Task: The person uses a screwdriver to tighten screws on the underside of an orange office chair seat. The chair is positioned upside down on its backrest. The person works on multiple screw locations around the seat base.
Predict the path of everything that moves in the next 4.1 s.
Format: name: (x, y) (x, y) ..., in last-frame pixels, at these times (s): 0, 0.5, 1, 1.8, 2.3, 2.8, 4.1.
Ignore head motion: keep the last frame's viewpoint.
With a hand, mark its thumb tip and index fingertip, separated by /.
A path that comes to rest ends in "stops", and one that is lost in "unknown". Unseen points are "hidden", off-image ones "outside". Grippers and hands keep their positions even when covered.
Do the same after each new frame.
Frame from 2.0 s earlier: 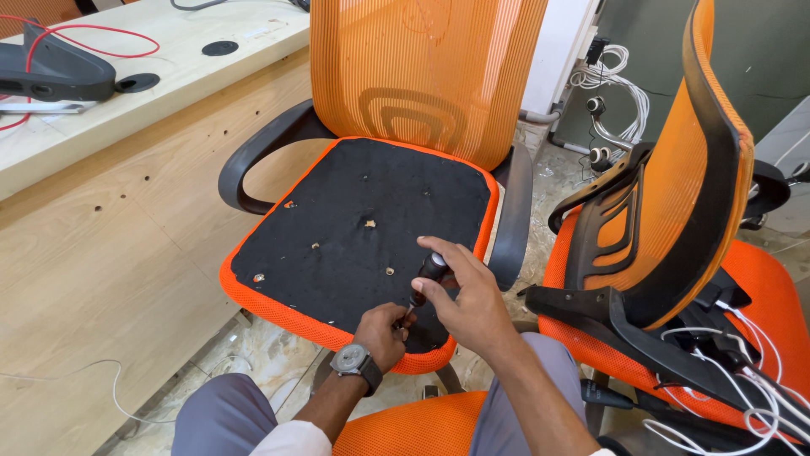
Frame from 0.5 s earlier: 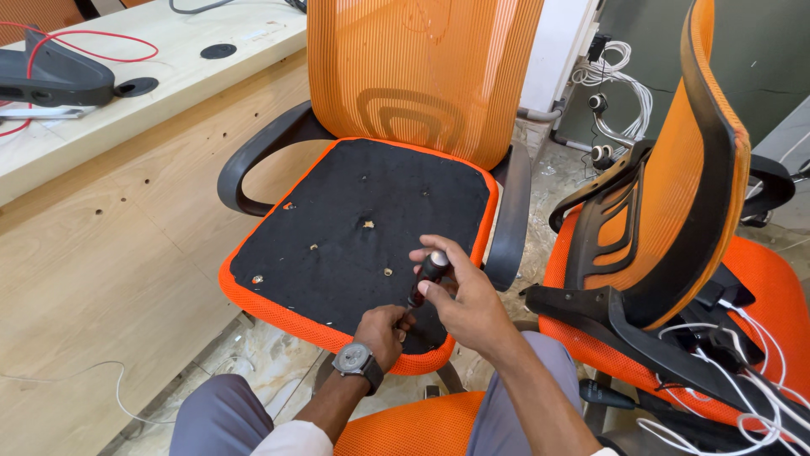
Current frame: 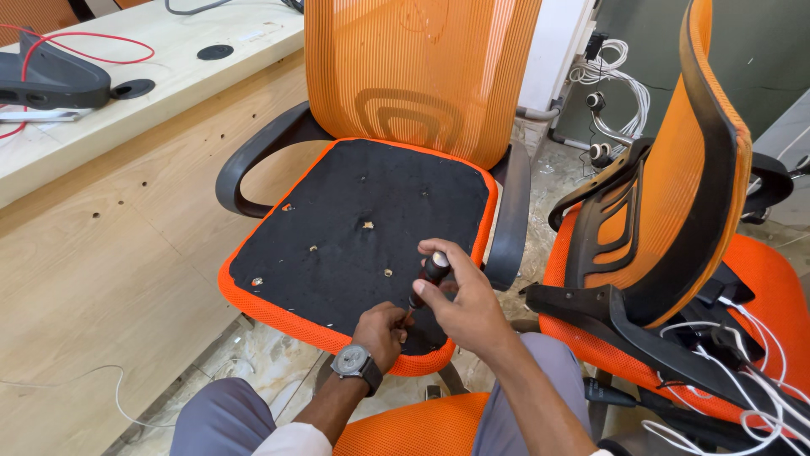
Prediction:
left hand: (395, 329)/(408, 322) (401, 332)/(408, 322) (401, 330)/(408, 320) (409, 330)/(410, 324) (399, 324)/(412, 319) (410, 329)/(407, 321) (410, 337)/(402, 330)
right hand: (415, 282)/(419, 245) (413, 291)/(418, 252) (419, 290)/(426, 258) (412, 290)/(422, 258) (406, 284)/(414, 252) (411, 288)/(423, 256) (407, 297)/(430, 272)

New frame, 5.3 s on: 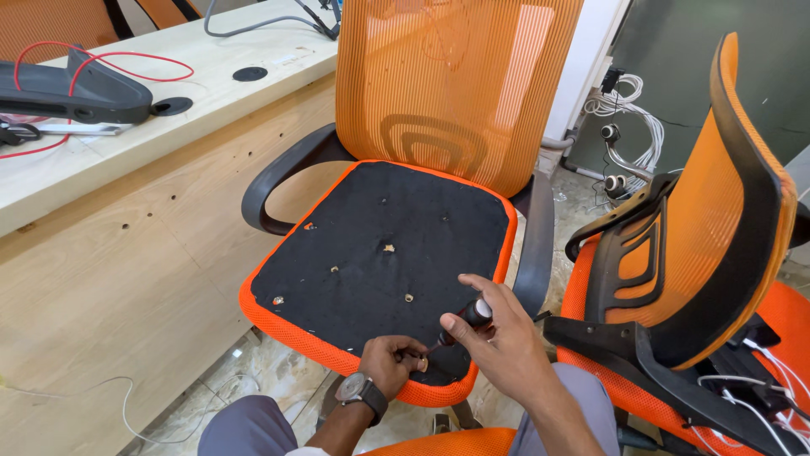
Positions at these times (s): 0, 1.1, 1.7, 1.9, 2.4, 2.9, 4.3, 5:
left hand: (416, 359)/(427, 350) (427, 366)/(427, 352) (425, 367)/(424, 354) (426, 372)/(421, 356) (422, 368)/(418, 352) (422, 363)/(421, 353) (423, 360)/(423, 353) (424, 366)/(419, 358)
right hand: (447, 321)/(462, 278) (453, 322)/(457, 276) (444, 320)/(461, 272) (449, 318)/(463, 280) (450, 323)/(467, 274) (456, 326)/(464, 282) (455, 317)/(470, 293) (432, 330)/(470, 292)

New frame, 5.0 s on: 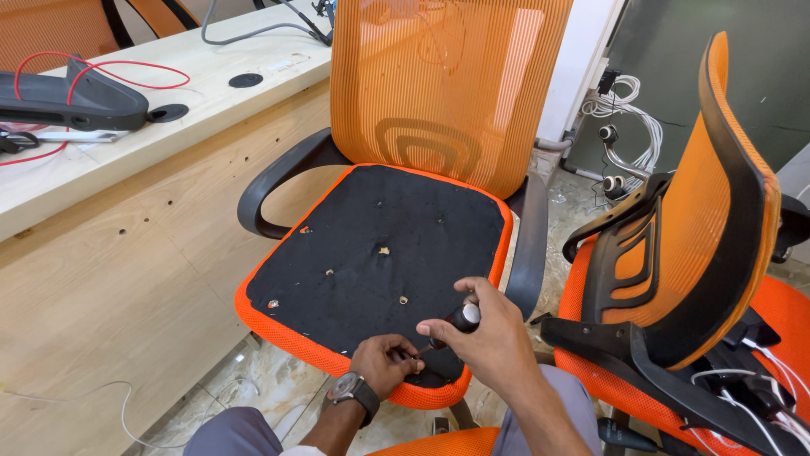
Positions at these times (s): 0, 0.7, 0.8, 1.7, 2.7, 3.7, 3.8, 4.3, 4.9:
right hand: (424, 330)/(462, 292) (445, 319)/(459, 269) (452, 318)/(455, 270) (431, 305)/(455, 276) (433, 311)/(451, 273) (433, 308)/(447, 261) (426, 305)/(442, 271) (430, 309)/(441, 265) (444, 320)/(449, 270)

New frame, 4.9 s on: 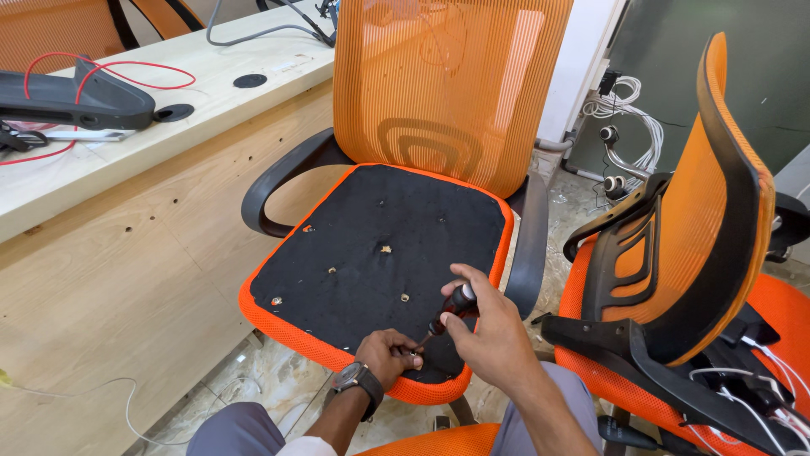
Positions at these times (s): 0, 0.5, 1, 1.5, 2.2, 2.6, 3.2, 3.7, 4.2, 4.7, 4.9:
right hand: (444, 315)/(449, 267) (451, 316)/(465, 276) (444, 302)/(457, 277) (440, 312)/(454, 294) (444, 310)/(462, 284) (437, 316)/(457, 269) (451, 310)/(467, 263) (457, 312)/(475, 263) (451, 311)/(456, 273) (447, 310)/(456, 284) (451, 321)/(448, 280)

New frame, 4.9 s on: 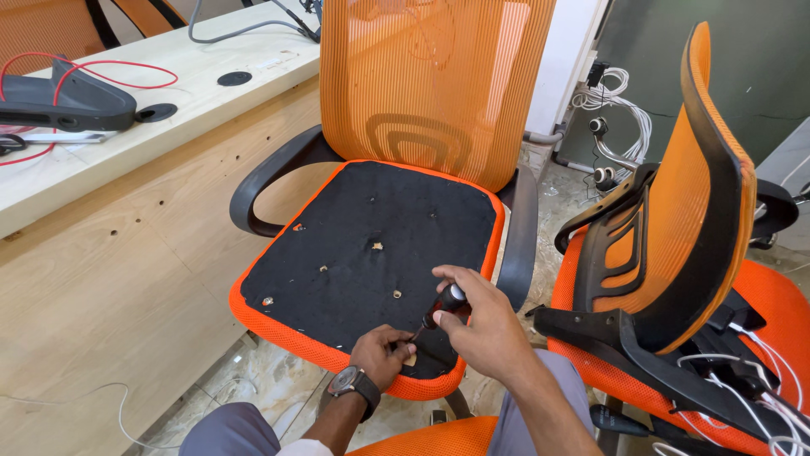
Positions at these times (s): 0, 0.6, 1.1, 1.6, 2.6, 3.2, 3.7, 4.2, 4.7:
left hand: (414, 347)/(412, 335) (418, 358)/(408, 352) (415, 354)/(410, 346) (419, 359)/(407, 351) (416, 361)/(412, 346) (414, 358)/(413, 349) (417, 364)/(405, 354) (417, 361)/(407, 350) (416, 366)/(413, 343)
right hand: (438, 315)/(435, 274) (433, 303)/(444, 270) (443, 300)/(452, 269) (427, 299)/(448, 263) (437, 313)/(436, 259) (449, 314)/(457, 263) (429, 313)/(433, 265) (417, 311)/(437, 260) (429, 319)/(427, 268)

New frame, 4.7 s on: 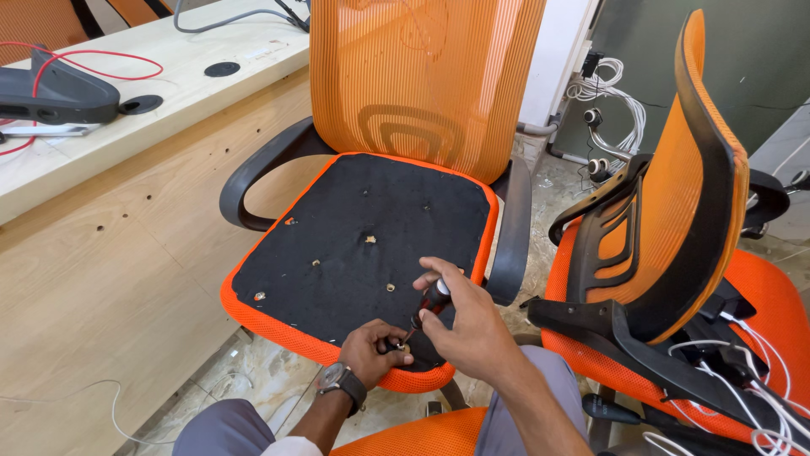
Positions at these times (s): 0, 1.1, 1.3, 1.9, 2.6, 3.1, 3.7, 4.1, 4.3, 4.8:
left hand: (411, 362)/(408, 339) (409, 353)/(400, 345) (417, 361)/(391, 358) (413, 358)/(399, 347) (418, 360)/(401, 353) (405, 354)/(402, 346) (404, 350)/(406, 338) (401, 349)/(404, 342) (405, 350)/(403, 343) (416, 362)/(397, 352)
right hand: (425, 316)/(423, 264) (413, 310)/(428, 261) (409, 307)/(421, 263) (411, 313)/(423, 260) (415, 314)/(422, 266) (427, 311)/(428, 253) (429, 309)/(426, 262) (414, 310)/(419, 266) (414, 309)/(414, 269) (427, 315)/(440, 266)

